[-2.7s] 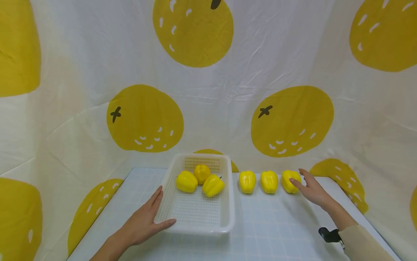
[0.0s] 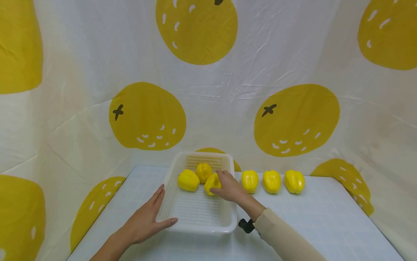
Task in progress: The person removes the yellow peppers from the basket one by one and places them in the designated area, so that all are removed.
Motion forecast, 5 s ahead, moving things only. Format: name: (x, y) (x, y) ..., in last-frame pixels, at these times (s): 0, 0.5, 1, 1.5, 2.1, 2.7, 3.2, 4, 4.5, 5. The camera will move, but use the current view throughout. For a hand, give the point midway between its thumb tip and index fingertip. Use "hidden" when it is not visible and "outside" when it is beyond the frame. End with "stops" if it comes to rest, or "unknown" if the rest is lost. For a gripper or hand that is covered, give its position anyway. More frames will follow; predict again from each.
yellow bell pepper: (214, 185) (211, 191) (212, 195) (207, 189) (209, 183) (216, 180) (229, 180) (252, 195) (253, 203) (254, 206)
right hand: (212, 182) (205, 187) (205, 192) (205, 186) (210, 179) (218, 177) (232, 178) (257, 192) (256, 200) (257, 201)

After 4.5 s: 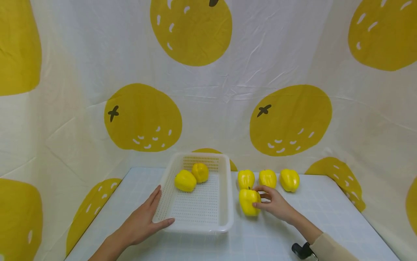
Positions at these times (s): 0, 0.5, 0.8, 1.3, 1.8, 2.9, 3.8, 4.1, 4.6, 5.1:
right hand: (252, 199) (254, 200) (255, 200) (255, 203) (259, 201) (240, 178) (194, 172) (185, 180) (183, 181) (182, 183)

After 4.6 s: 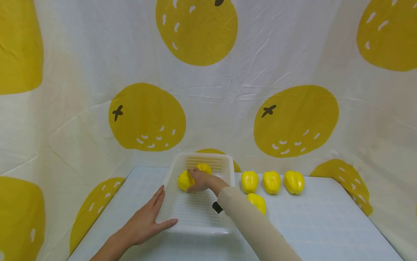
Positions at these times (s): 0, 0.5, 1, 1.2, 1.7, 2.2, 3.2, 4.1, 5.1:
yellow bell pepper: (188, 181) (187, 184) (183, 182) (180, 180) (180, 174) (199, 171) (235, 180) (267, 183) (280, 203)
right hand: (186, 181) (185, 183) (182, 180) (181, 179) (181, 174) (201, 171) (238, 178) (271, 184) (285, 202)

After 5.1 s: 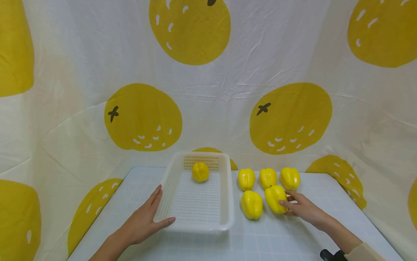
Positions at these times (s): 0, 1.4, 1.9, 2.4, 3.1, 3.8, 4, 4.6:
right hand: (281, 199) (282, 207) (286, 202) (288, 191) (262, 182) (238, 175) (229, 172) (214, 162)

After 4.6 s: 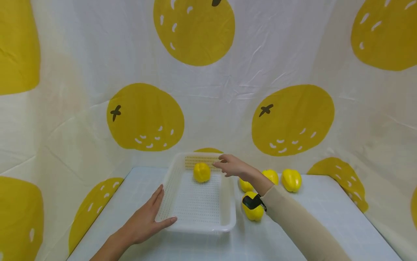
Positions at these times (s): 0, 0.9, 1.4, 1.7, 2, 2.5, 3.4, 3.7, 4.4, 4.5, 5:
yellow bell pepper: (202, 173) (202, 173) (200, 172) (198, 174) (195, 177) (194, 179) (189, 176) (190, 170) (210, 172) (213, 174) (230, 183)
right hand: (216, 162) (204, 165) (201, 169) (198, 169) (194, 174) (193, 178) (187, 173) (188, 166) (210, 168) (213, 170) (231, 179)

